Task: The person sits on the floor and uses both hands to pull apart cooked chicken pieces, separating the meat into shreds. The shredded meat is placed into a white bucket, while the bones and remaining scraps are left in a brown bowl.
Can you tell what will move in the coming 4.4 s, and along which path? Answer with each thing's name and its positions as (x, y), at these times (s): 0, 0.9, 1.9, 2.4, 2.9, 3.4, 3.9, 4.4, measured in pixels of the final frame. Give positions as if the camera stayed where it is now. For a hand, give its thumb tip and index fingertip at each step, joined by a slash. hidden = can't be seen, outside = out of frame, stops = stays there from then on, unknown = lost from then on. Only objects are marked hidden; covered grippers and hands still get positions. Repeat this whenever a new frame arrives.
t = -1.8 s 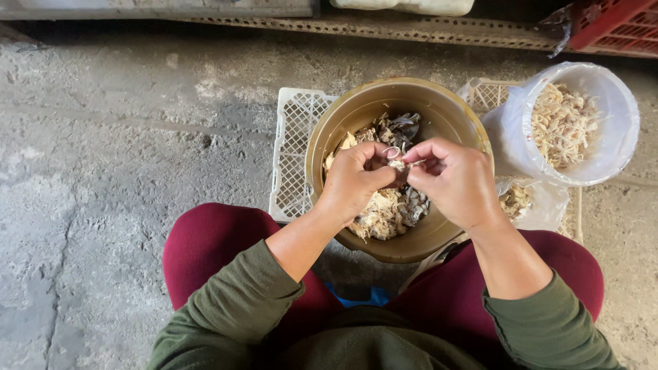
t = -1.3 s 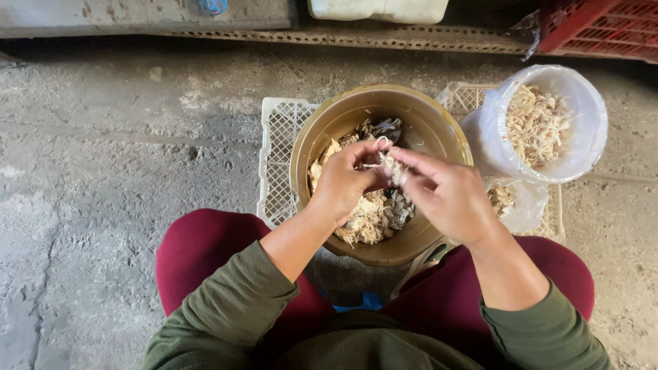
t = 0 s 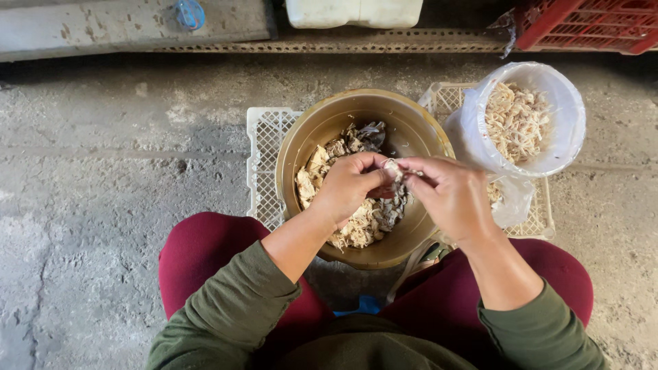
small shredded chicken piece: (394, 171) (406, 166) (423, 174) hidden hidden hidden hidden hidden
chicken piece with skin and bone: hidden hidden hidden hidden hidden hidden (409, 174) (382, 180)
left hand: (389, 172)/(393, 173) (392, 174)/(403, 155) (388, 150)/(396, 147) (382, 165)/(370, 174) (368, 172)/(366, 157) (366, 172)/(361, 154) (381, 171)/(375, 162) (364, 148)/(393, 155)
right hand: (409, 175)/(402, 160) (417, 159)/(405, 155) (437, 148)/(425, 158) (577, 91)/(566, 88) (385, 210)/(375, 180) (391, 200)/(378, 191) (404, 175)/(400, 169) (415, 189)/(406, 172)

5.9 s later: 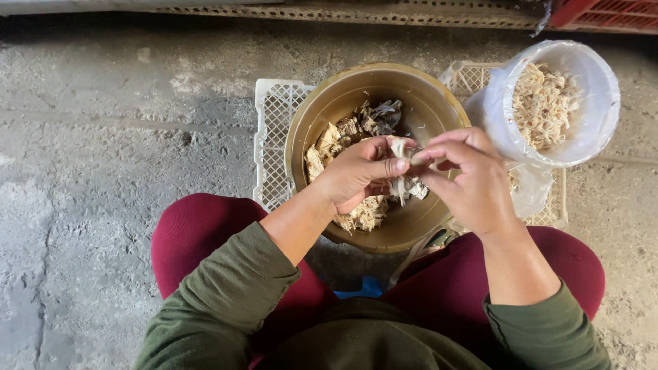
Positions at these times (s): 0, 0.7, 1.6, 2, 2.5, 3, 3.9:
chicken piece with skin and bone: (400, 164) (407, 167) (400, 182) (410, 175) (416, 176) (406, 177) (390, 173)
pale flap of chicken skin: hidden (415, 155) (437, 161) (514, 171) hidden hidden hidden
small chicken bone scrap: hidden hidden hidden hidden hidden (431, 176) (446, 160)
left hand: (405, 161)/(411, 148) (407, 170)/(405, 163) (396, 150)/(411, 150) (397, 173)/(413, 153) (412, 172)/(426, 159) (403, 189)/(417, 168) (401, 171)/(410, 160)
right hand: (424, 173)/(423, 153) (427, 165)/(420, 152) (458, 165)/(453, 156) (534, 169)/(531, 160) (511, 168)/(511, 154) (444, 176)/(439, 164) (461, 172)/(459, 163)

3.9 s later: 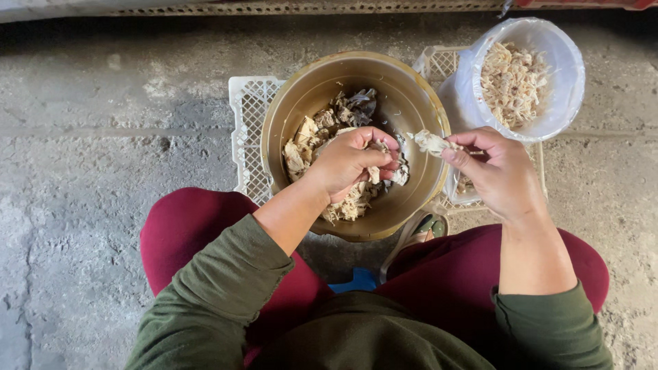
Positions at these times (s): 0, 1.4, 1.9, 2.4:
chicken piece with skin and bone: (378, 160) (382, 142) (379, 146) (390, 142)
left hand: (389, 157)/(397, 146) (383, 153)/(387, 138) (379, 152)/(377, 148) (381, 157)/(394, 149)
right hand: (447, 154)/(444, 145) (401, 153)/(398, 142) (393, 156)/(388, 138) (410, 137)/(408, 124)

